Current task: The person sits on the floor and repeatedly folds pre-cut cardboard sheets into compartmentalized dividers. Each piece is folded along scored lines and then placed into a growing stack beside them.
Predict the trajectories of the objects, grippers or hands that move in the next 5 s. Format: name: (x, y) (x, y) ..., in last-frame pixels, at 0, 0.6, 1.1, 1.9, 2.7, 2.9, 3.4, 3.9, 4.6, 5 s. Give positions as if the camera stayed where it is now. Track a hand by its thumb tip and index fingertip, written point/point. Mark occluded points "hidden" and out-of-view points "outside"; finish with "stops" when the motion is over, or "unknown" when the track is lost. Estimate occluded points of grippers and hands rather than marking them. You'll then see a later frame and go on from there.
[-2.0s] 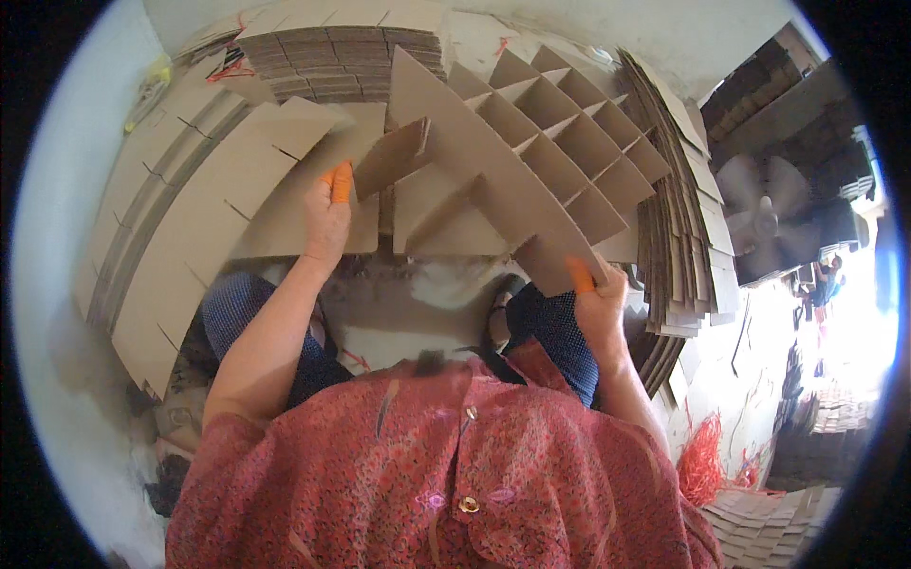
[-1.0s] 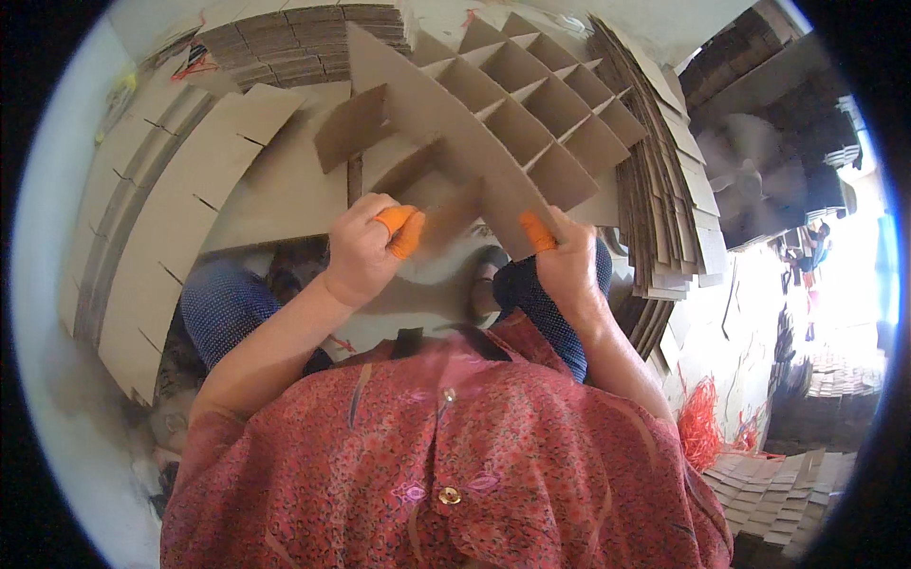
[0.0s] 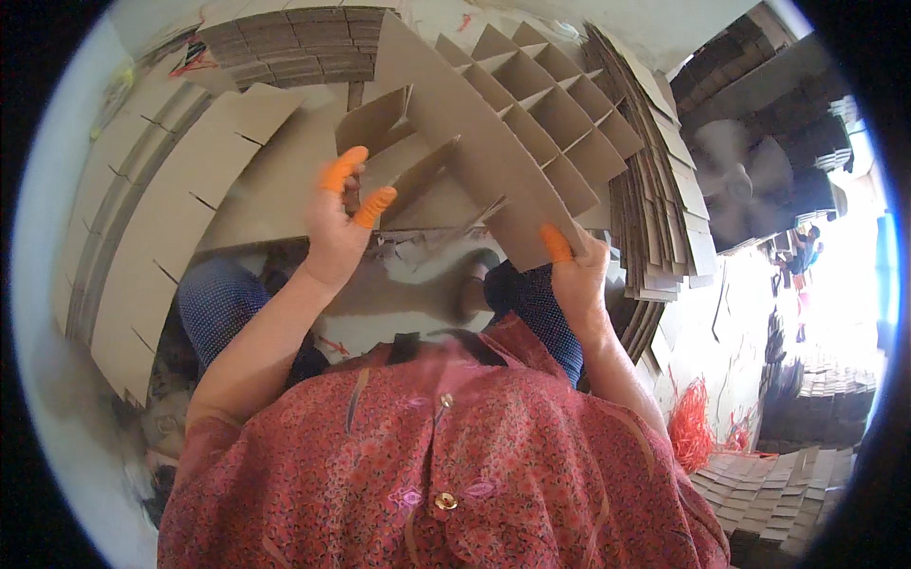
assembled cardboard grid divider: (491, 139) (490, 143) (485, 140) (516, 140) (672, 150) (660, 124) (676, 141) stops
short slotted cardboard strip: hidden hidden hidden hidden hidden outside outside (431, 113) (387, 97) (412, 152)
long slotted cardboard strip: (168, 222) (168, 222) (168, 222) (168, 222) (168, 222) (168, 222) (168, 222) (168, 222) (205, 267) (383, 272)
left hand: (395, 193)/(375, 164) (395, 198)/(383, 188) (356, 161)/(350, 159) (442, 226)/(438, 182) (411, 212)/(417, 189) (364, 95)/(359, 64) (372, 17)/(363, 8) (427, 218)/(452, 187) (281, 165)/(275, 167) (338, 170)/(320, 144)
right hand: (542, 229)/(542, 228) (525, 248)/(525, 250) (493, 183)/(495, 120) (491, 188)/(520, 171) (668, 188)/(670, 166) (659, 184)/(666, 158) (464, 233)/(464, 207) (501, 202)/(490, 189) (474, 203)/(465, 195) (473, 208)/(475, 202)

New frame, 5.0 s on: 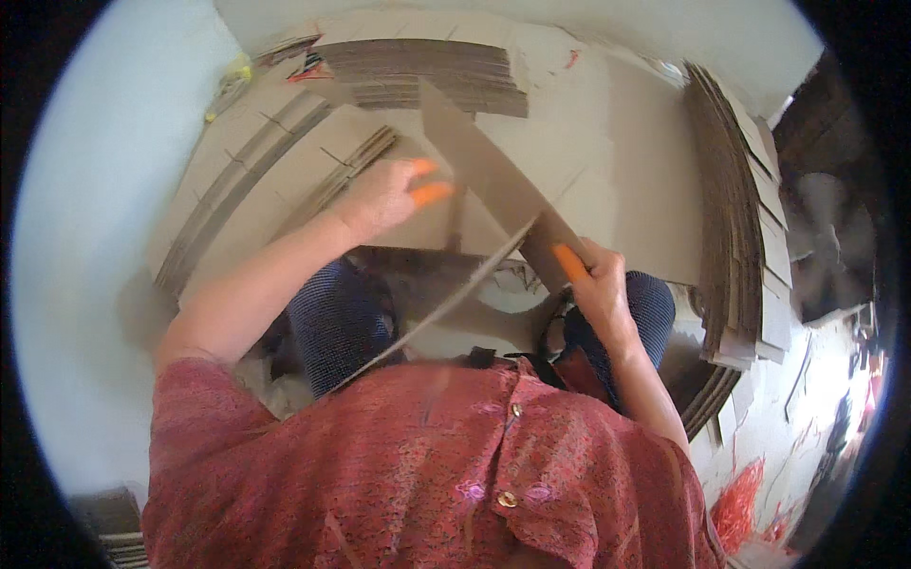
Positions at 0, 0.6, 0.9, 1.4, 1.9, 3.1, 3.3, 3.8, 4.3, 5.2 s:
short slotted cardboard strip: (505, 188) (492, 177) (484, 170) (490, 174) (491, 158) (487, 188) (489, 189) (499, 169) (574, 153) (631, 111)
long slotted cardboard strip: (463, 292) (453, 299) (458, 309) (455, 310) (453, 303) (445, 309) (446, 312) (459, 312) (494, 286) (545, 230)
long slotted cardboard strip: (278, 206) (270, 219) (286, 217) (395, 299) (402, 287) (408, 276) (414, 288) (422, 279) (473, 250) (529, 208)
long slotted cardboard strip: hidden hidden hidden (274, 204) (274, 204) (273, 214) (270, 211) (358, 255) (437, 204) (531, 165)
short slotted cardboard strip: (413, 26) (413, 26) (413, 26) (413, 26) (413, 26) (413, 26) (413, 26) (413, 26) (413, 26) (466, 21)
left hand: (441, 194)/(427, 167) (316, 178)/(301, 181) (339, 155)/(321, 157) (462, 217)/(458, 214) (446, 205)/(458, 206) (322, 190)/(310, 186) (316, 166)/(307, 170) (423, 161)/(408, 171) (459, 106)/(445, 103) (495, 37)/(501, 27)
right hand: (560, 247)/(564, 240) (544, 207)/(536, 171) (555, 222)/(548, 184) (564, 227)/(551, 182) (563, 209)/(546, 166) (531, 203)/(520, 158) (534, 206)/(524, 165) (562, 210)/(548, 166) (607, 181)/(597, 147) (645, 156)/(642, 142)

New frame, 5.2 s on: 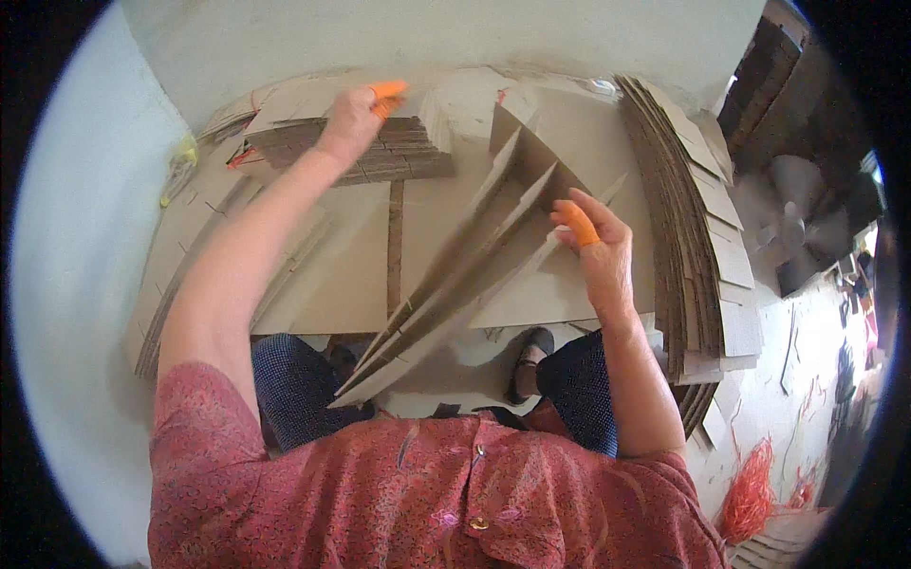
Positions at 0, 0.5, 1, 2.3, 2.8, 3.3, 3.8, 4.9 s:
short slotted cardboard strip: (544, 168) hidden hidden (585, 217) (590, 221) (588, 222) (583, 222) (569, 174)
long slotted cardboard strip: (477, 302) (439, 331) (439, 331) (450, 327) (467, 335) (483, 344) (485, 349) (498, 322)
long slotted cardboard strip: (455, 284) (434, 303) (434, 303) (458, 286) (450, 292) (443, 298) (437, 303) (448, 282)
long slotted cardboard strip: (441, 253) (424, 266) (393, 272) (393, 262) (393, 262) (414, 254) (402, 266) (411, 239)
short slotted cardboard strip: (377, 94) (576, 166) (561, 194) (534, 221) (536, 228) (543, 247) (532, 244) (531, 213)
left hand: (406, 107)/(412, 94) (428, 274)/(422, 248) (364, 280)/(367, 264) (474, 288)/(479, 258) (536, 304)/(533, 273) (476, 266)/(462, 257) (444, 221)/(424, 211) (384, 105)/(377, 103)
right hand: (570, 207)/(568, 189) (647, 247)/(644, 232) (636, 273)/(634, 263) (598, 289)/(594, 282) (594, 306)/(595, 294) (601, 315)/(595, 269) (599, 317)/(595, 271) (595, 246)/(603, 214)

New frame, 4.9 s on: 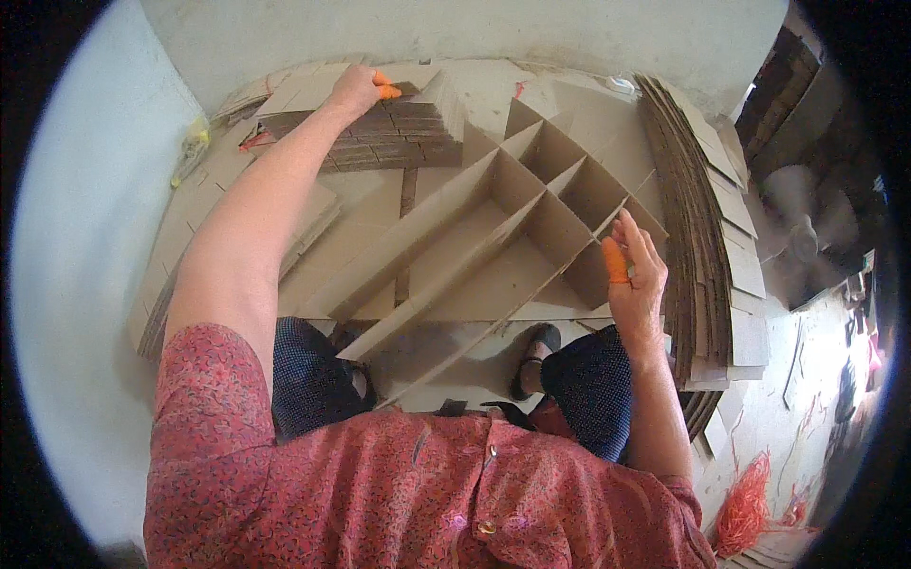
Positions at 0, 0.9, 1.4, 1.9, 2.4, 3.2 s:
short slotted cardboard strip: (584, 168) hidden hidden hidden (588, 187) (585, 184)
long slotted cardboard strip: (505, 316) hidden hidden hidden (494, 335) (489, 333)
long slotted cardboard strip: (455, 273) hidden hidden hidden (434, 292) (432, 297)
long slotted cardboard strip: (420, 228) hidden hidden hidden (403, 254) (412, 216)
short slotted cardboard strip: (349, 85) hidden hidden hidden (511, 258) (491, 252)
left hand: (397, 92)/(390, 90) outside/(630, 224) (123, 240)/(553, 20) unknown
right hand: (607, 243)/(616, 211) (633, 248)/(622, 236) (634, 291)/(634, 268) (594, 319)/(592, 311) (579, 323)/(576, 314) (567, 328)/(568, 319)

